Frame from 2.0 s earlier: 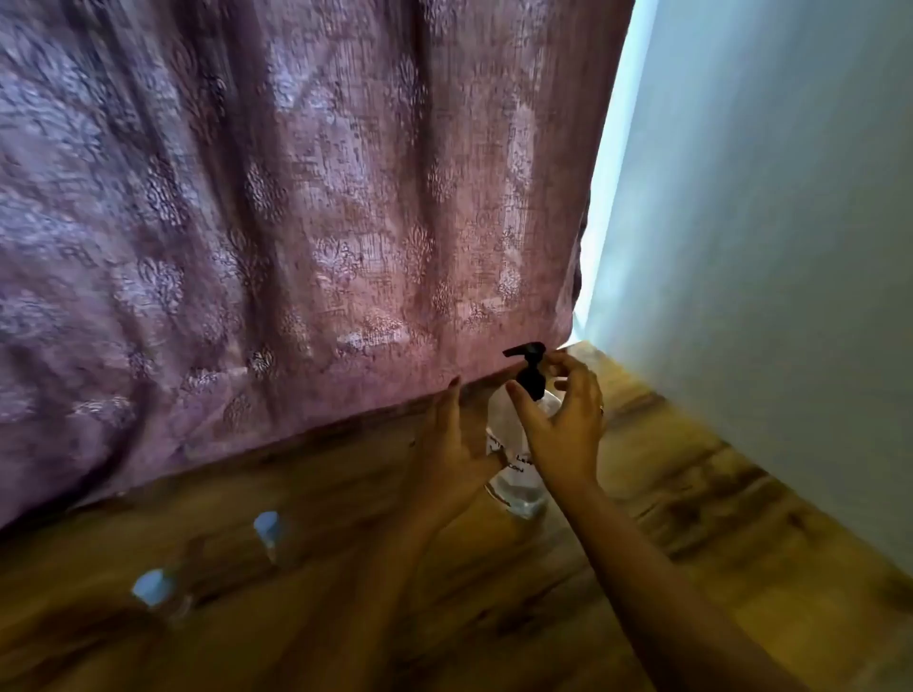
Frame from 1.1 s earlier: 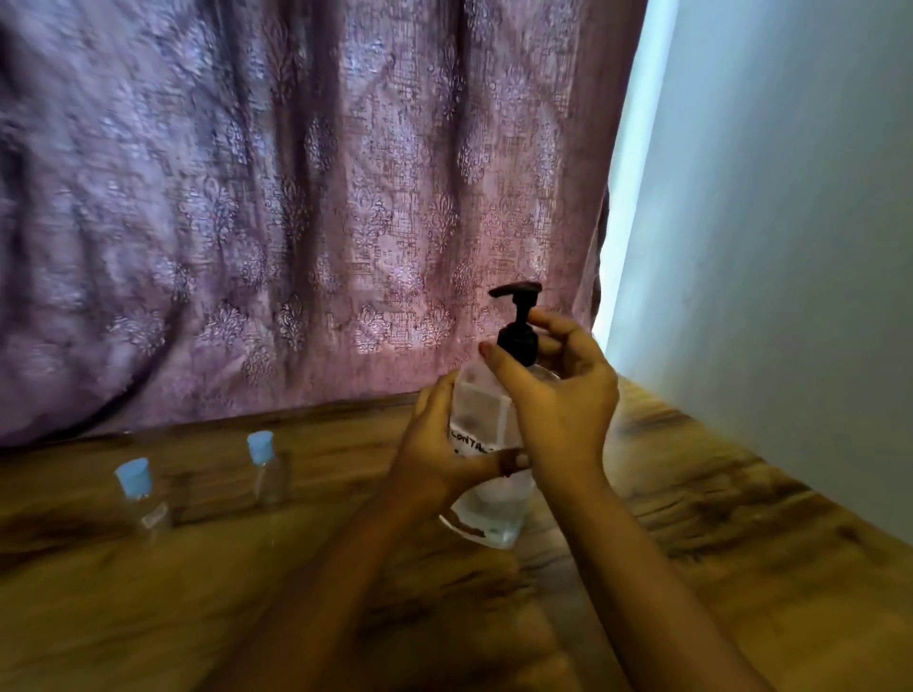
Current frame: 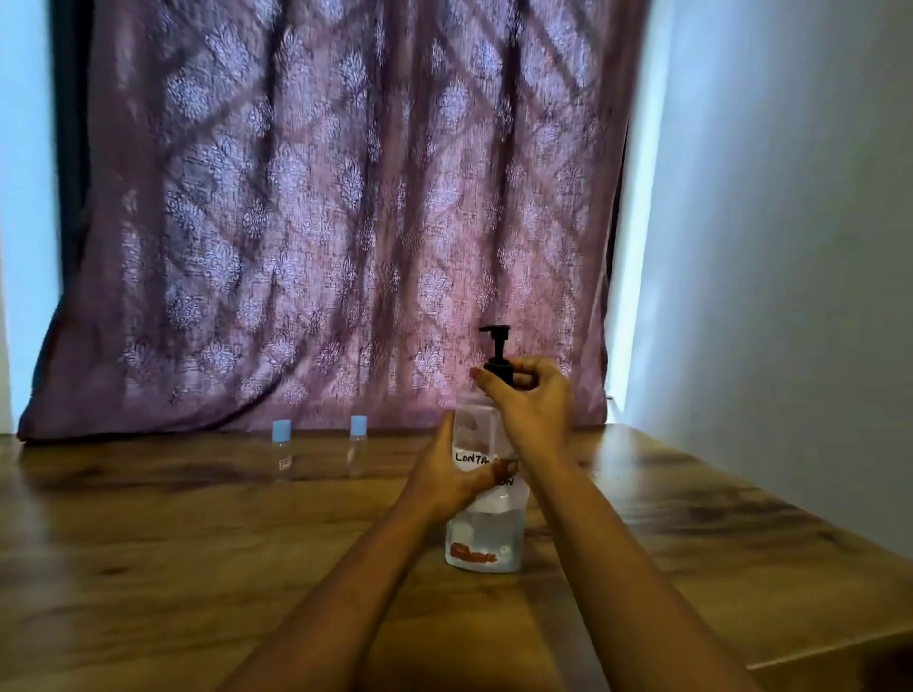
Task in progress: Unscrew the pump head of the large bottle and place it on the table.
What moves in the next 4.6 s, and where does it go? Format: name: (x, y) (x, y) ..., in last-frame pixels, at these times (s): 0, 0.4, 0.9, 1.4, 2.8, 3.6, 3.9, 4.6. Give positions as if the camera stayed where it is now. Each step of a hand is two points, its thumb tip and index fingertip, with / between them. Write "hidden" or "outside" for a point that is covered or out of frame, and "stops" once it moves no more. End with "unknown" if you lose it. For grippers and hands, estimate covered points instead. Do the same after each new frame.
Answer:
large clear labeled bottle: (485, 482) (482, 476) (484, 475) (487, 475) (484, 462) stops
black pump head with tube: (498, 367) (491, 364) (493, 364) (496, 363) (492, 359) (490, 355) (491, 353) (505, 317)
left hand: (522, 465)/(492, 420) (510, 457)/(485, 408) (512, 457)/(482, 416) (516, 465)/(482, 413) (503, 463)/(462, 404) (497, 459)/(458, 407) stops
right hand: (474, 368)/(501, 363) (489, 372)/(485, 358) (486, 377)/(488, 358) (475, 368)/(489, 359) (487, 357)/(491, 346) (476, 351)/(487, 336) (470, 351)/(490, 344) (486, 322)/(490, 310)

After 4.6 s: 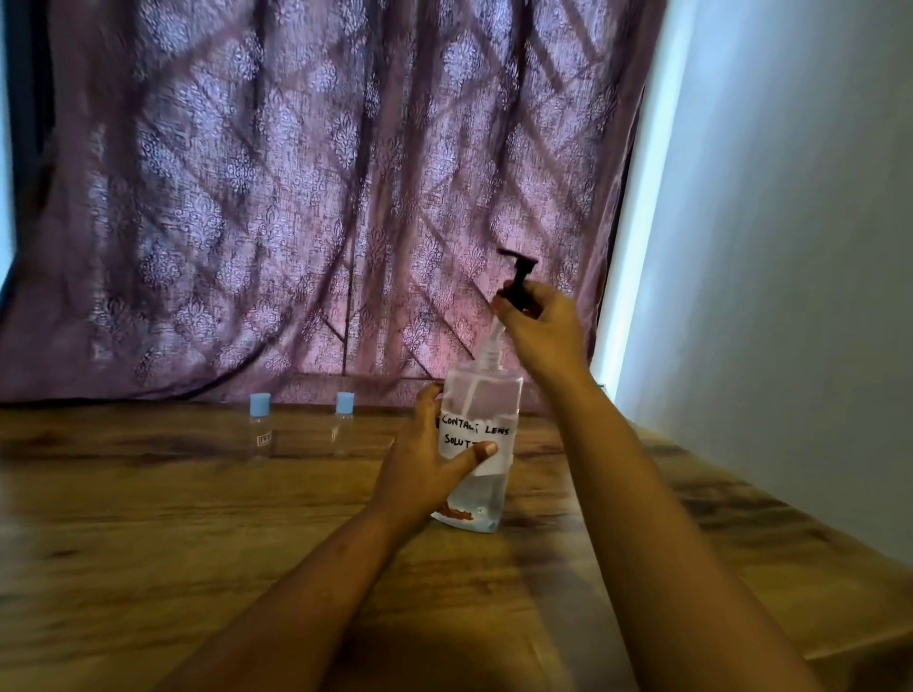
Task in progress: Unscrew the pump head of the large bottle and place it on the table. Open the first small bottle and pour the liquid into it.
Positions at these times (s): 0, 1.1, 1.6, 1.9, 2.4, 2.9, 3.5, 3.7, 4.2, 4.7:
black pump head with tube: (516, 293) (566, 470) (543, 512) stops
small clear bottle: (342, 434) (342, 434) (342, 434) (342, 434) (335, 439) (361, 489) stops
light blue bottle cap: (344, 404) (344, 404) (344, 404) (344, 404) (341, 403) (365, 454) stops
left hand: (498, 443)/(453, 385) (369, 465)/(344, 418) (333, 468)/(326, 431) (313, 451)/(311, 432) (319, 452)/(312, 427) (356, 501)/(368, 489) (362, 506)/(378, 492) (362, 505)/(379, 494) (360, 501)/(378, 492) (353, 499)/(377, 489)
right hand: (494, 296)/(498, 284) (553, 473)/(565, 467) (483, 443)/(490, 448) (354, 424)/(351, 413) (329, 408)/(334, 398) (351, 458)/(356, 438) (359, 460)/(355, 439) (356, 454)/(360, 419) (348, 448)/(354, 426) (337, 452)/(356, 434)

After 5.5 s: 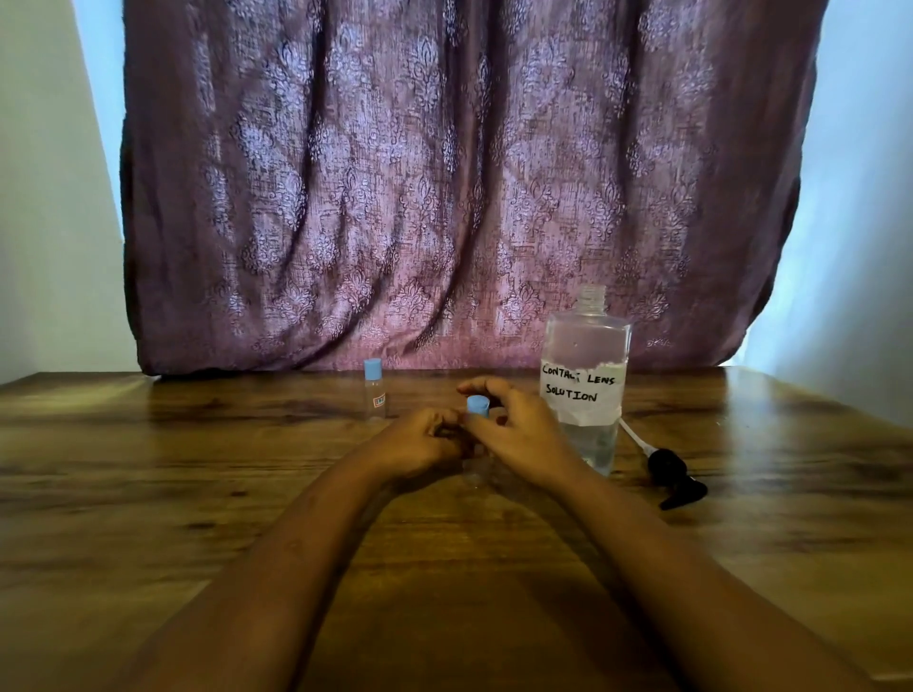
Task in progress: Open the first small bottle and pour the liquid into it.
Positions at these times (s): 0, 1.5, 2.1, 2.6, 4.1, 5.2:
small clear bottle: (475, 448) (441, 439) (477, 442) (468, 433) (473, 441) (476, 440)
light blue bottle cap: (478, 405) (487, 447) (487, 447) (487, 447) hidden hidden
left hand: (463, 455)/(484, 448) (441, 467)/(450, 440) (484, 467)/(492, 455) (487, 451)/(485, 433) stops
right hand: (459, 407)/(457, 385) (495, 384)/(506, 359) (563, 394)/(601, 356) (549, 398)/(602, 344) (577, 416)/(547, 360) (582, 410)/(547, 357)

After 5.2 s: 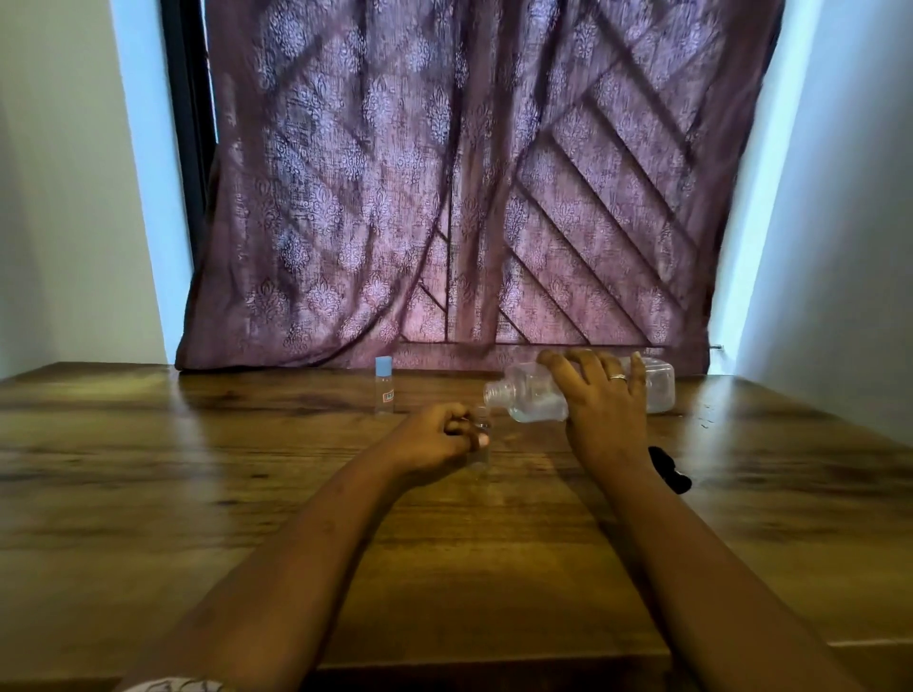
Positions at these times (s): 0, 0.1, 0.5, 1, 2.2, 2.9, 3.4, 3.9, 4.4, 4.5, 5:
left hand: (486, 446)/(491, 431) (485, 447)/(491, 432) (486, 446)/(493, 431) (485, 446)/(494, 430) (487, 443)/(494, 431) (482, 446)/(490, 432) (484, 446)/(492, 432) (483, 449)/(492, 431) (474, 473)/(489, 442) stops

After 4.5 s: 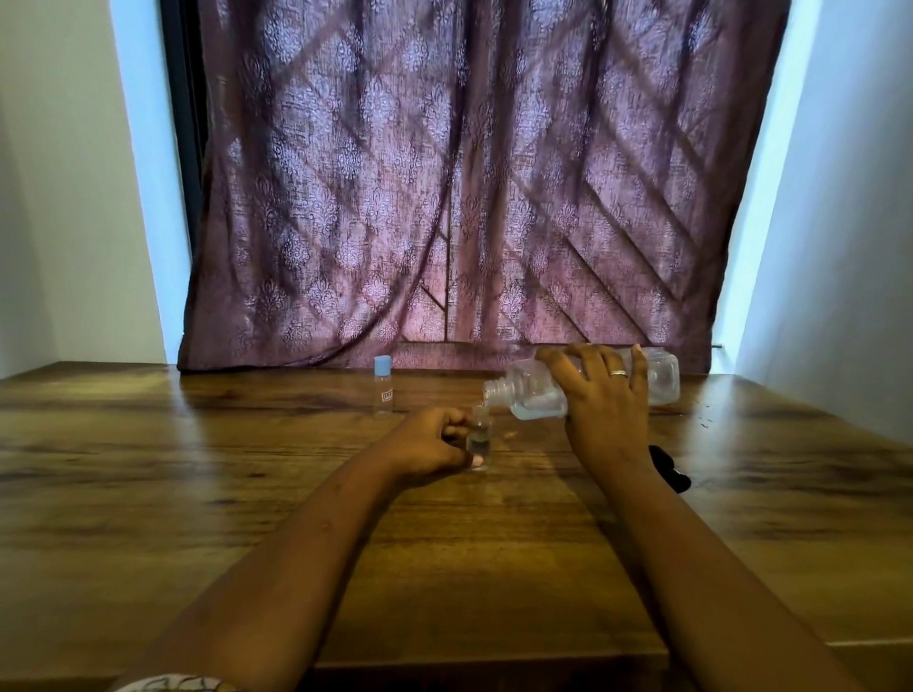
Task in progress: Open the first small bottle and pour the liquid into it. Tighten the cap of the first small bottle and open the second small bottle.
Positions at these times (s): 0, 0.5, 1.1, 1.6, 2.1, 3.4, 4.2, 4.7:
large clear labeled bottle: (583, 382) (583, 383) (583, 383) (583, 383) (583, 383) (564, 382) stops
small clear bottle: (478, 438) (479, 438) (479, 438) (478, 438) (478, 438) (457, 431) stops
light blue bottle cap: hidden hidden hidden hidden hidden (480, 432) (475, 437) (455, 392)
left hand: (476, 470)/(489, 438) (478, 469)/(490, 443) (480, 459)/(489, 437) (483, 457)/(490, 434) (483, 457)/(489, 438) (460, 443)/(464, 423) (458, 440)/(460, 429) (456, 437)/(462, 420)
right hand: (580, 398)/(550, 353) (578, 396)/(549, 352) (579, 398)/(549, 352) (579, 396)/(548, 352) (581, 398)/(548, 351) (536, 363)/(619, 309) (481, 442)/(468, 434) (455, 394)/(453, 378)

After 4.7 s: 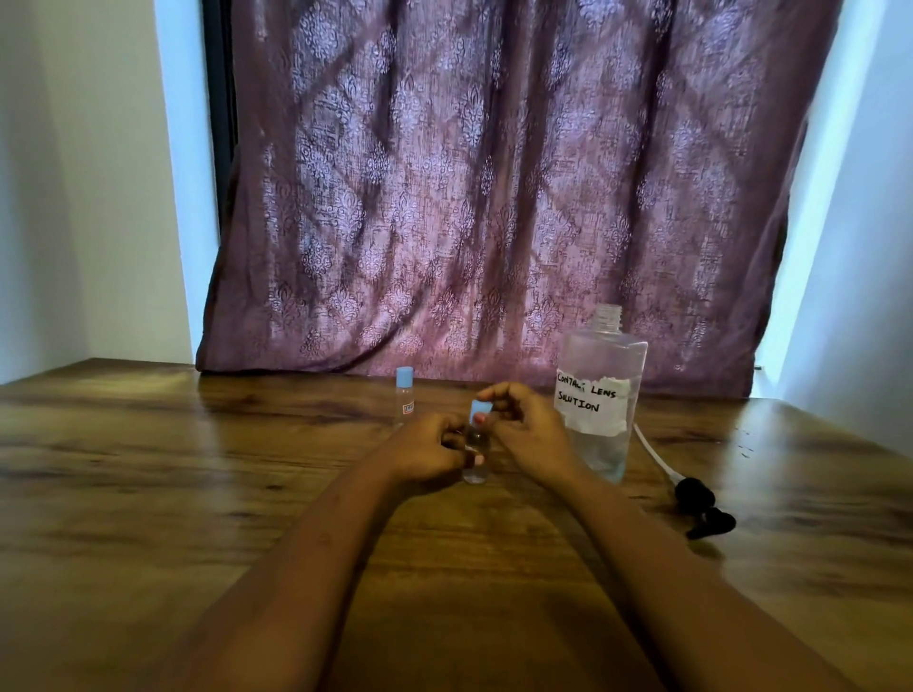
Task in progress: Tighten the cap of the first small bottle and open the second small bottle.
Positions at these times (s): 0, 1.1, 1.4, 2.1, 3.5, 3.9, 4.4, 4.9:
small clear bottle: (476, 449) (476, 453) (476, 454) (479, 456) (478, 408) stops
light blue bottle cap: (481, 411) (478, 416) (478, 417) (482, 414) (482, 381) stops
small printed bottle with blue cap: (405, 395) (405, 395) (405, 395) (405, 395) (405, 395) (414, 398) (476, 448) (482, 447)
left hand: (479, 458)/(486, 441) (481, 459)/(485, 450) (483, 459)/(483, 453) (480, 457)/(492, 446) (395, 408)/(389, 405) (423, 412)/(406, 397) (477, 484)/(486, 466) (484, 476)/(490, 470)
right hand: (481, 413)/(479, 396) (480, 415)/(492, 390) (469, 431)/(462, 396) (476, 418)/(466, 396) (416, 375)/(403, 327) (412, 382)/(406, 368) (463, 422)/(469, 412) (476, 420)/(477, 402)

